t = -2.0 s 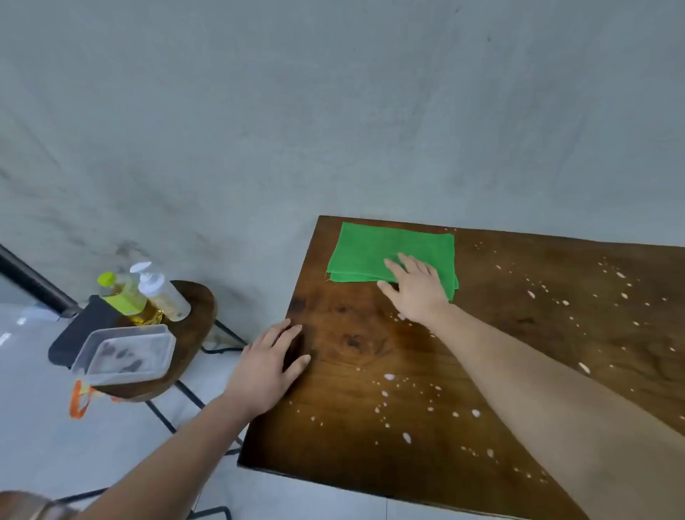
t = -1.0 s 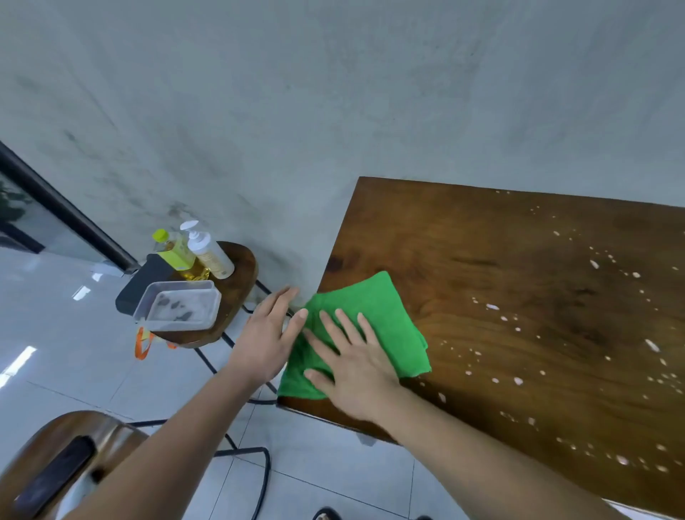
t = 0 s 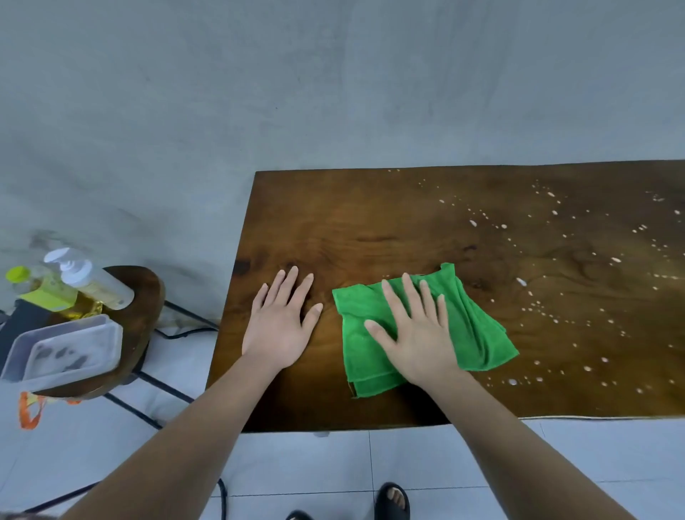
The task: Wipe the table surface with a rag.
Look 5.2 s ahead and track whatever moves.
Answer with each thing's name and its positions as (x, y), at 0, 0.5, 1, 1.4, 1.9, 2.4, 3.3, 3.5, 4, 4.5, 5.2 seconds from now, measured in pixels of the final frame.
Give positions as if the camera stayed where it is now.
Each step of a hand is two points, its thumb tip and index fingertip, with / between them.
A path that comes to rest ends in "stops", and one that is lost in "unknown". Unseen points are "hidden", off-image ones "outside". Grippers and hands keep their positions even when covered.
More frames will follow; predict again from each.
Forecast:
green cleaning rag: (417, 330) (455, 364) (423, 317) (465, 308) (616, 285) (474, 243) (489, 206) (422, 201) (526, 191) (448, 191) (572, 241)
left hand: (318, 298)/(307, 270) (319, 299)/(307, 270) (317, 299)/(308, 271) (362, 290)/(354, 263) (428, 266)/(420, 240) (426, 263)/(416, 239) (426, 262)/(417, 239) (423, 262)/(416, 240) (427, 262)/(419, 238) stops
right hand: (371, 319)/(385, 284) (423, 366)/(427, 321) (361, 305)/(377, 273) (432, 299)/(436, 267) (576, 258)/(591, 243) (438, 238)/(435, 215) (443, 192)/(454, 177) (385, 205)/(384, 187) (502, 182)/(506, 168) (407, 178)/(422, 165) (547, 231)/(550, 212)

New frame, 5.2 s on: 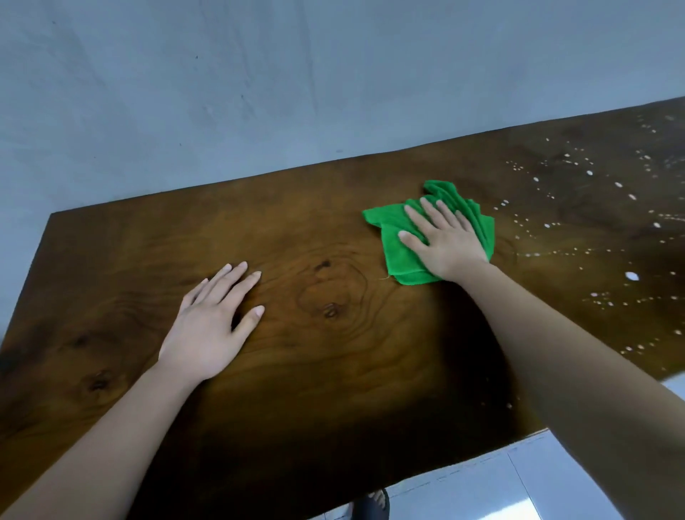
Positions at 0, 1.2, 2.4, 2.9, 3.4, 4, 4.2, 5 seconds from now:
green cleaning rag: (432, 235) (551, 368) outside (592, 293) outside (554, 244) (599, 229) (535, 221)
left hand: (259, 302)/(257, 269) (306, 320)/(303, 278) (544, 295)/(515, 265) (525, 294)/(498, 266) (543, 293)/(504, 265) stops
right hand: (402, 229)/(409, 204) (508, 351)/(517, 309) outside (554, 301)/(528, 264) (680, 206)/(670, 188) (525, 253)/(503, 226) (579, 226)/(553, 199) (502, 232)/(482, 205)

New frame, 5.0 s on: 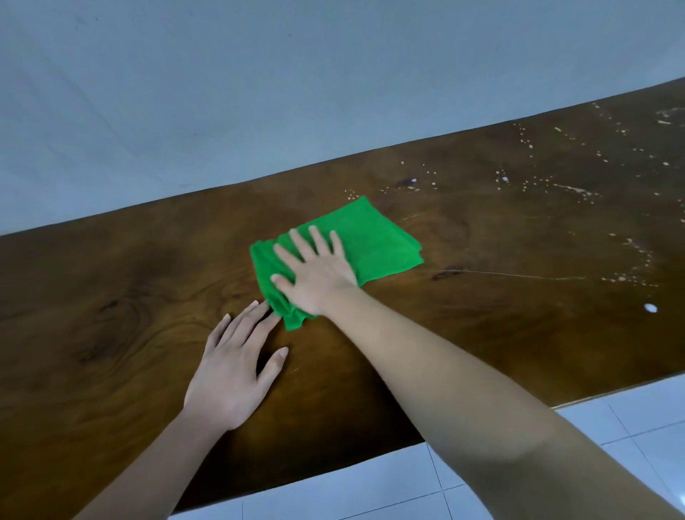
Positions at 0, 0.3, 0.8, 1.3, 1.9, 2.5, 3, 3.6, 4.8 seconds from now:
green cleaning rag: (333, 257) (392, 227) (365, 227) (366, 212) (568, 169) (415, 179) (537, 140) (462, 203) (472, 308)
left hand: (283, 342)/(279, 309) (284, 344)/(280, 307) (286, 343)/(283, 307) (321, 257)/(316, 234) (386, 232)/(372, 207) (385, 232)/(371, 211) (385, 232)/(373, 208) (388, 228)/(374, 209) (390, 227)/(374, 208)
right hand: (271, 272)/(280, 241) (355, 227)/(357, 201) (302, 235)/(313, 210) (330, 205)/(336, 184) (528, 152)/(545, 141) (371, 184)/(372, 164) (509, 130)/(510, 118) (413, 212)/(409, 189) (419, 330)/(409, 288)

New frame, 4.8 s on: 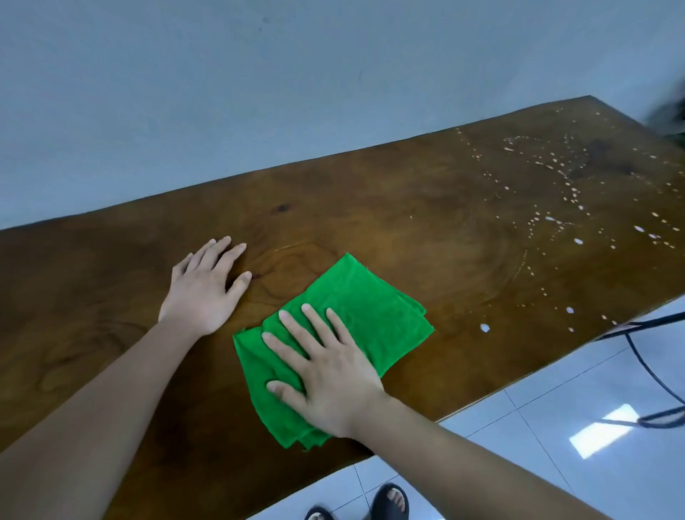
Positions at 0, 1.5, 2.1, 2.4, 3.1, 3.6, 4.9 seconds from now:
green cleaning rag: (330, 348) (454, 350) (623, 264) (661, 224) (579, 239) (626, 186) (519, 176)
left hand: (250, 266)/(241, 241) (357, 272)/(347, 241) (495, 246)/(471, 220) stops
right hand: (270, 382)/(269, 332) (426, 349)/(419, 304) (603, 261)/(584, 230) (637, 211)/(629, 193) (566, 243)/(533, 217) (584, 172)/(585, 159) (481, 174)/(473, 157)

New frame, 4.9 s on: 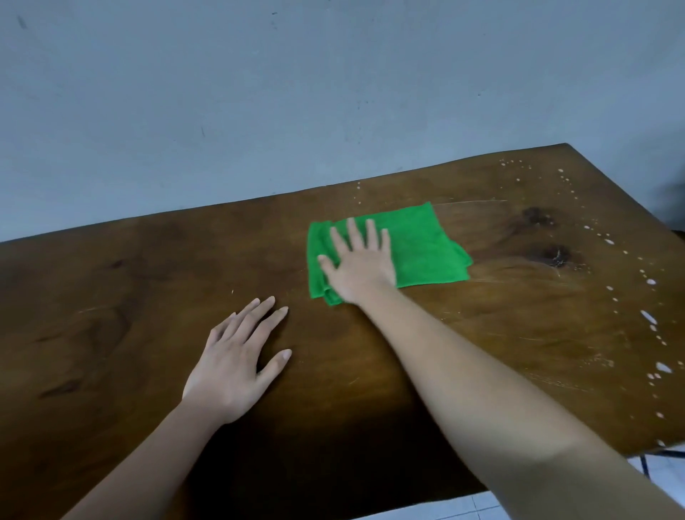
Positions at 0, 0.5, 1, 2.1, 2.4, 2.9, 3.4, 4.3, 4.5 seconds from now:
green cleaning rag: (385, 252) (374, 218) (394, 212) (475, 258) (413, 326) (396, 391) (585, 366) (583, 372) (595, 360)
left hand: (287, 344)/(284, 303) (288, 345)/(285, 300) (287, 344)/(283, 301) (285, 344)/(282, 304) (282, 343)/(281, 303) (297, 355)/(292, 308) (467, 349)/(441, 305) (494, 341)/(466, 300) (495, 339)/(465, 299)
right hand: (320, 249)/(336, 222) (341, 213)/(343, 192) (335, 208)/(351, 188) (438, 252)/(450, 228) (351, 320)/(365, 283) (359, 398)/(360, 347) (557, 370)/(535, 322) (537, 390)/(509, 338) (573, 377)/(526, 333)

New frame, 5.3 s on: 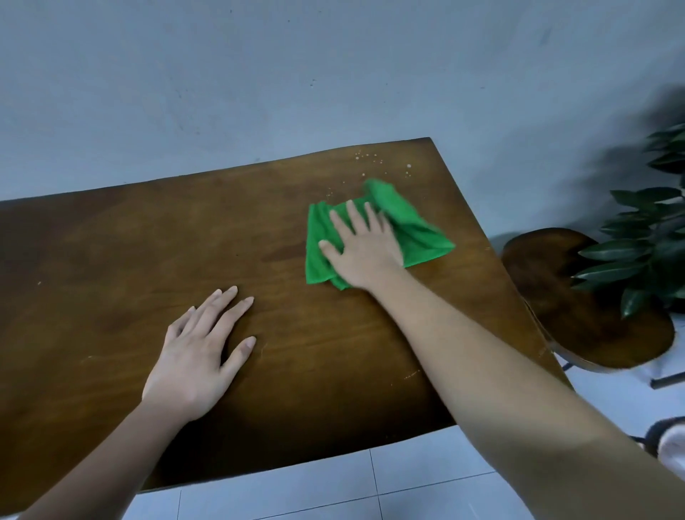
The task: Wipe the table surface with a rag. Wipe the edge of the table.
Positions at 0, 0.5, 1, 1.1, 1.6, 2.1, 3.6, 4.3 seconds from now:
green cleaning rag: (374, 236) (340, 276) (390, 183) (350, 192) (341, 183) (398, 196) (467, 299) (434, 199)
left hand: (249, 332)/(247, 293) (248, 333)/(248, 295) (249, 331)/(248, 291) (249, 331)/(247, 292) (251, 332)/(248, 291) (248, 329)/(247, 291) (363, 276)/(357, 239) (411, 192)/(398, 175)
right hand: (320, 235)/(335, 206) (313, 289)/(293, 258) (352, 172)/(373, 154) (307, 186)/(327, 165) (307, 182)/(311, 160) (356, 189)/(370, 169) (460, 280)/(476, 247) (437, 181)/(443, 159)

